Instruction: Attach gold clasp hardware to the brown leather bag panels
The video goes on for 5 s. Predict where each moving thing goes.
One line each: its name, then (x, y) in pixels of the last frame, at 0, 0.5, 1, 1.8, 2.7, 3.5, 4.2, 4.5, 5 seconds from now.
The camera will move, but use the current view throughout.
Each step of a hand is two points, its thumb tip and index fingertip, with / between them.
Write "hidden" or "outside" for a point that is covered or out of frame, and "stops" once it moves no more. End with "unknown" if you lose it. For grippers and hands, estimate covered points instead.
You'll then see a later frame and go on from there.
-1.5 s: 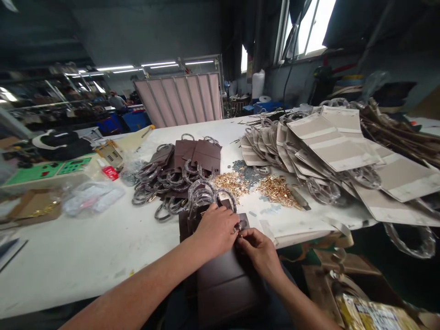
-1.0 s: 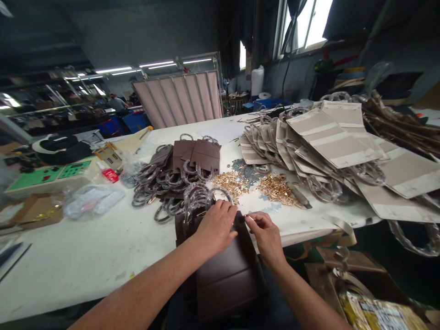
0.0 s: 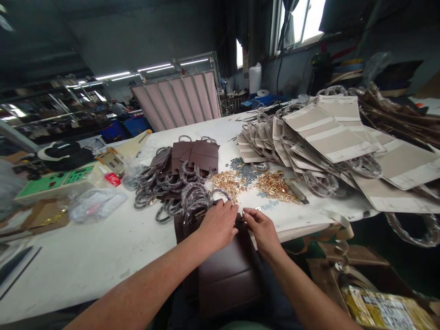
brown leather bag panel with beige backing: (228, 266) (223, 272) (221, 277) (218, 276) (217, 278) (170, 329) (81, 318) outside (77, 241)
small gold clasp: (243, 214) (245, 226) (240, 231) (238, 229) (238, 230) (218, 240) (73, 243) hidden hidden
left hand: (237, 230)/(238, 213) (232, 233)/(230, 218) (230, 231)/(227, 220) (229, 230)/(225, 223) (231, 231)/(228, 231) (191, 265)/(173, 259) outside/(6, 300) outside (127, 219)/(124, 216)
right hand: (245, 213)/(243, 211) (249, 226)/(246, 223) (247, 235)/(242, 228) (245, 231)/(239, 224) (244, 233)/(239, 232) (216, 246)/(220, 236) (128, 235)/(153, 211) (176, 240)/(185, 235) (234, 213)/(239, 216)

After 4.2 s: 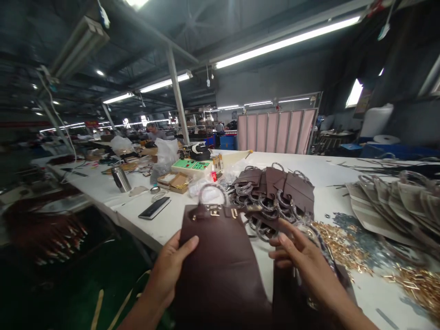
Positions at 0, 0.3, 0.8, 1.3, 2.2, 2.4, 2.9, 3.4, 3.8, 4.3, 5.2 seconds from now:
brown leather bag panel with beige backing: (219, 270) (167, 225) (200, 204) (201, 208) stops
brown leather bag panel with beige backing: (296, 307) (296, 307) (296, 307) outside outside outside outside outside outside outside outside
small gold clasp: hidden hidden hidden hidden (357, 309) (312, 297) (308, 295) (300, 294) (297, 298) (299, 302) (300, 302)
left hand: (198, 238)/(198, 224) (178, 192)/(179, 184) (229, 208)/(225, 204) (293, 282)/(287, 262) (293, 277)/(289, 281) (297, 291)/(291, 286) (291, 286)/(288, 293) (274, 277)/(271, 271) (280, 286)/(286, 287) (281, 287)/(286, 294) (296, 292)/(293, 291)
right hand: (278, 234)/(278, 221) (299, 267)/(296, 266) (382, 291)/(379, 298) (386, 262)/(380, 256) (362, 304)/(362, 304) (315, 297)/(315, 298) (312, 302)/(313, 303) (304, 302)/(300, 295) (300, 305)/(301, 305) (303, 311)/(301, 300) (306, 310)/(298, 299)

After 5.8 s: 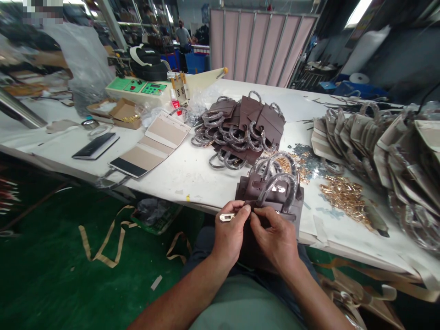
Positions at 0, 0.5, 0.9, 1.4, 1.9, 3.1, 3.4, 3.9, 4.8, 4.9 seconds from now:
brown leather bag panel with beige backing: (253, 246) (253, 246) (253, 243) (255, 240) (253, 240) (252, 240) (256, 237) (264, 227) (275, 232) (275, 234)
small gold clasp: hidden hidden hidden hidden hidden (245, 207) (244, 204) (245, 200) (251, 199) (252, 199)
left hand: (249, 207)/(248, 207) (249, 209)/(249, 210) (247, 208)/(247, 209) (246, 207)/(247, 206) (241, 202)/(240, 202) (241, 205)/(241, 202) (241, 202)/(239, 198) (243, 200)/(227, 185) (269, 212)/(280, 200) (273, 213)/(282, 201)
right hand: (254, 215)/(252, 215) (253, 218)/(249, 220) (252, 216)/(247, 216) (251, 210)/(249, 209) (251, 211)/(247, 212) (249, 210)/(249, 210) (247, 206)/(245, 208) (324, 193)/(320, 191) (333, 189)/(332, 192) (328, 196)/(325, 198)

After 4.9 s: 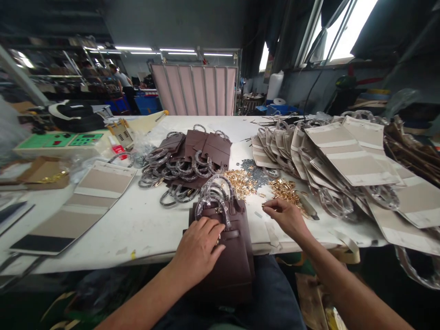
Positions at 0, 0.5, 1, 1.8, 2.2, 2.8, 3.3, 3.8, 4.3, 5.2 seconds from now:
brown leather bag panel with beige backing: (223, 268) (223, 279) (226, 280) (222, 274) (226, 276) (228, 271) (229, 275) (230, 273) (228, 272) (224, 272)
small gold clasp: (264, 205) (233, 232) (235, 241) (229, 250) (235, 245) (243, 230) (243, 235) (243, 236) (241, 236) (239, 234)
left hand: (221, 244)/(226, 229) (235, 238)/(237, 230) (230, 242)/(240, 227) (221, 240)/(222, 240) (231, 242)/(239, 221) (233, 236)/(230, 225) (233, 239)/(233, 229) (235, 231)/(233, 231) (235, 231)/(233, 232) (231, 232)/(230, 237)
right hand: (264, 208)/(265, 209) (239, 236)/(235, 234) (234, 244)/(236, 250) (231, 254)/(230, 255) (234, 248)/(231, 247) (246, 235)/(243, 231) (246, 241)/(243, 237) (245, 242)/(240, 234) (243, 240)/(240, 232) (236, 243)/(239, 228)

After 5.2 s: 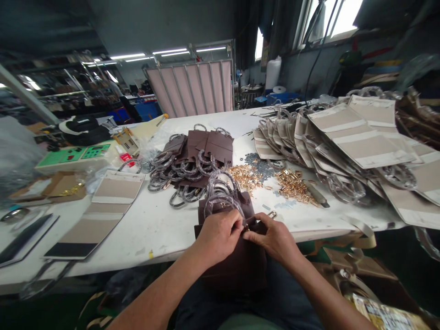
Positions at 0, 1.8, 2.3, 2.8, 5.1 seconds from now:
brown leather bag panel with beige backing: (235, 264) hidden hidden (225, 307) (210, 288)
small gold clasp: (246, 227) hidden hidden (224, 260) hidden

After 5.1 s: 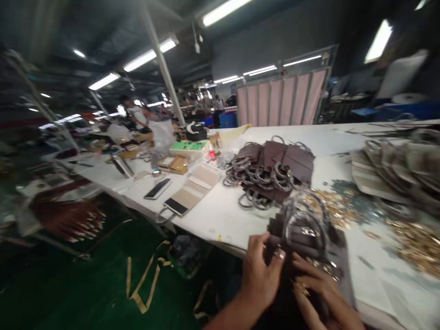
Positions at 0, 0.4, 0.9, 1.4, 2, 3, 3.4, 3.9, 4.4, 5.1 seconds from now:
brown leather bag panel with beige backing: (285, 298) (308, 289) (307, 283) (307, 278) (306, 280) (306, 284) (306, 284) (302, 284) (280, 284) (213, 225)
small gold clasp: (280, 254) (285, 253) (286, 251) (290, 247) (290, 248) (289, 251) (290, 251) (289, 251) hidden hidden
small gold clasp: hidden (330, 271) (324, 263) (322, 259) (318, 258) (315, 262) (314, 262) (305, 249) (293, 230) hidden
left hand: (281, 255)/(273, 238) (286, 249)/(291, 248) (284, 243)/(297, 247) (286, 238)/(305, 245) (287, 239)/(303, 246) (288, 241)/(302, 247) (288, 242)/(300, 250) (291, 243)/(298, 248) (244, 265)/(271, 219) (196, 224)/(184, 201)

